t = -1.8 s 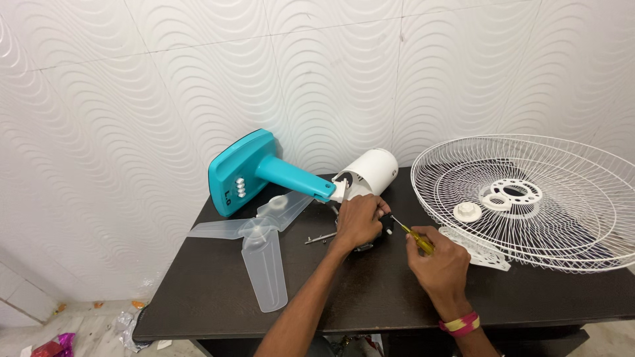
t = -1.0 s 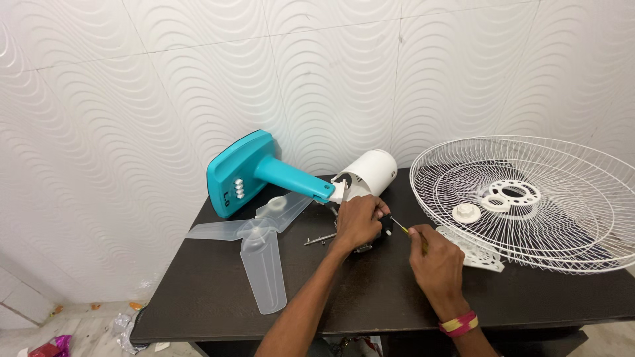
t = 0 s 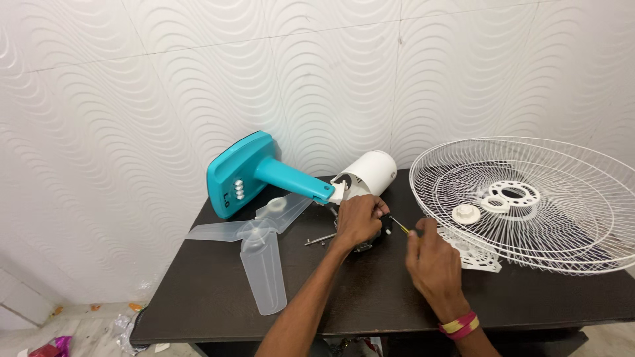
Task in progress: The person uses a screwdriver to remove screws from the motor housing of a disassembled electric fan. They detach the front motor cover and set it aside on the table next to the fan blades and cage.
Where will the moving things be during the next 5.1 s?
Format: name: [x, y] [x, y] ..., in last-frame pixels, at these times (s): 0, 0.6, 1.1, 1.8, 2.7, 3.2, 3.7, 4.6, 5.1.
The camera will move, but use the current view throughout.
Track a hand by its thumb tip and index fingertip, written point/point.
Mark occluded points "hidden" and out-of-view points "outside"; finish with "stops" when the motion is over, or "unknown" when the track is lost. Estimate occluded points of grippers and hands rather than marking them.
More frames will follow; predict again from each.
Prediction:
yellow-handled screwdriver: [408, 232] [408, 230] [407, 232] [410, 234] [414, 234] [418, 238] [418, 240] [435, 244] [440, 242]
metal fan motor: [370, 235] [372, 235] [371, 236] [370, 235] [370, 235] [367, 235] [364, 235] [358, 228] [358, 228]
small black capacitor: hidden hidden hidden hidden hidden hidden [377, 218] [399, 235] hidden
left hand: [378, 212]/[384, 213] [379, 214]/[385, 214] [379, 213]/[385, 212] [380, 212]/[386, 213] [378, 214]/[388, 213] [370, 216]/[390, 214] [389, 232]/[387, 219] [392, 238]/[401, 229] [393, 256]/[394, 249]
right hand: [415, 235]/[419, 230] [418, 242]/[413, 236] [412, 233]/[413, 230] [400, 235]/[420, 224] [409, 234]/[416, 233] [415, 235]/[420, 234] [414, 238]/[420, 235] [433, 236]/[439, 238] [437, 235]/[443, 238]

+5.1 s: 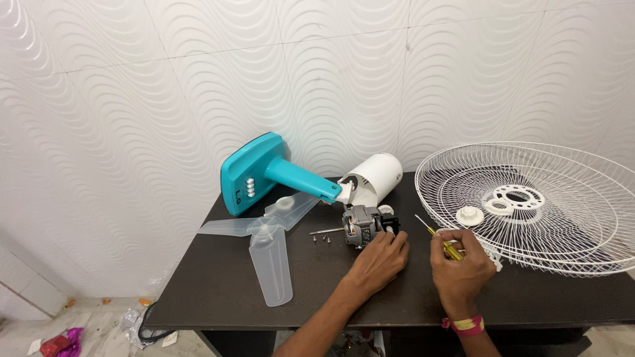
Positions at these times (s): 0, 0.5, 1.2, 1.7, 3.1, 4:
yellow-handled screwdriver: [443, 241] [443, 241] [450, 237] [423, 237] [406, 235] [413, 255]
left hand: [397, 254]/[398, 247] [394, 256]/[403, 241] [390, 250]/[396, 235] [391, 241]/[392, 248] [317, 243]/[309, 237] [372, 261]/[355, 207]
right hand: [439, 234]/[445, 237] [439, 235]/[445, 236] [446, 227]/[452, 226] [423, 234]/[426, 232] [410, 254]/[415, 246] [395, 238]/[399, 223]

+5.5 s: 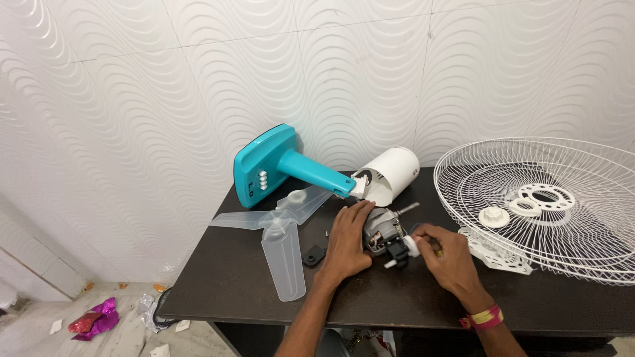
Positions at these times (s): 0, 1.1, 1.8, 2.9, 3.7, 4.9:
yellow-handled screwdriver: [438, 250] hidden hidden hidden hidden [454, 275]
metal fan motor: [385, 233] [377, 226] [377, 221] [380, 224] [383, 225] [391, 232]
left hand: [376, 256]/[371, 203] [381, 263]/[377, 235] [379, 254]/[379, 228] [366, 243]/[366, 215] [376, 248]/[375, 209] [409, 272]/[399, 207]
right hand: [420, 238]/[414, 240] [403, 259]/[395, 245] [420, 247]/[414, 238] [420, 242]/[426, 241] [438, 242]/[427, 226] [455, 277]/[467, 280]

